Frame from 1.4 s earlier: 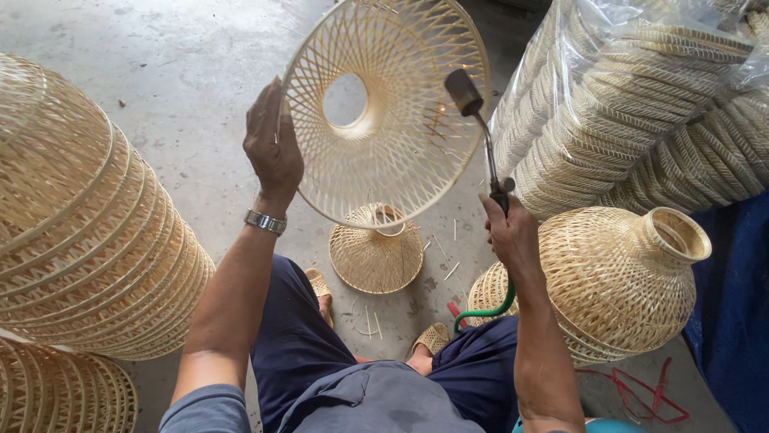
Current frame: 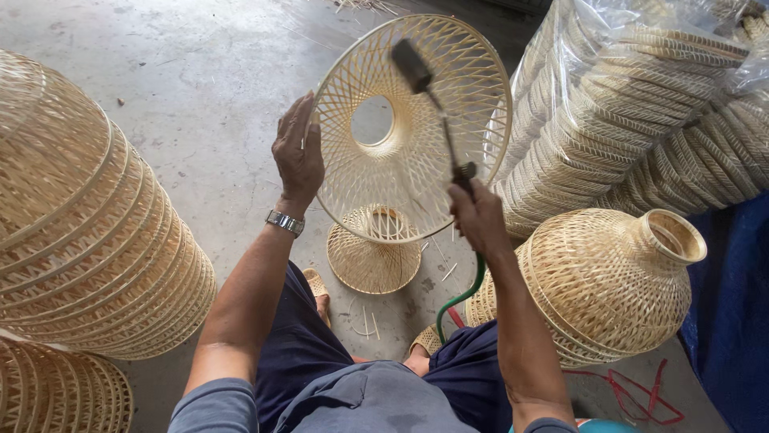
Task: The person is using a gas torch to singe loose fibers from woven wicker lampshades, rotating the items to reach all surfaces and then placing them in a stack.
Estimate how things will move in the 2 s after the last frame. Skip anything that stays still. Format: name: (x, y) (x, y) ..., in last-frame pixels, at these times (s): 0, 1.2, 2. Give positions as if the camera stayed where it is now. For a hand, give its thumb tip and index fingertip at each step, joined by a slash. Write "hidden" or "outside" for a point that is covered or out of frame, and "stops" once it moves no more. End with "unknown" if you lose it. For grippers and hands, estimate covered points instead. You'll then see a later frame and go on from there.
wide conical wicker lampshade: (406, 127) (410, 99) (366, 83)
gas torch with green hose: (446, 130) (408, 140) (407, 188)
left hand: (313, 120)/(310, 96) (308, 101)/(304, 76) (268, 88)/(259, 58)
right hand: (450, 188)/(451, 195) (430, 195)/(431, 209) (429, 224)/(437, 237)

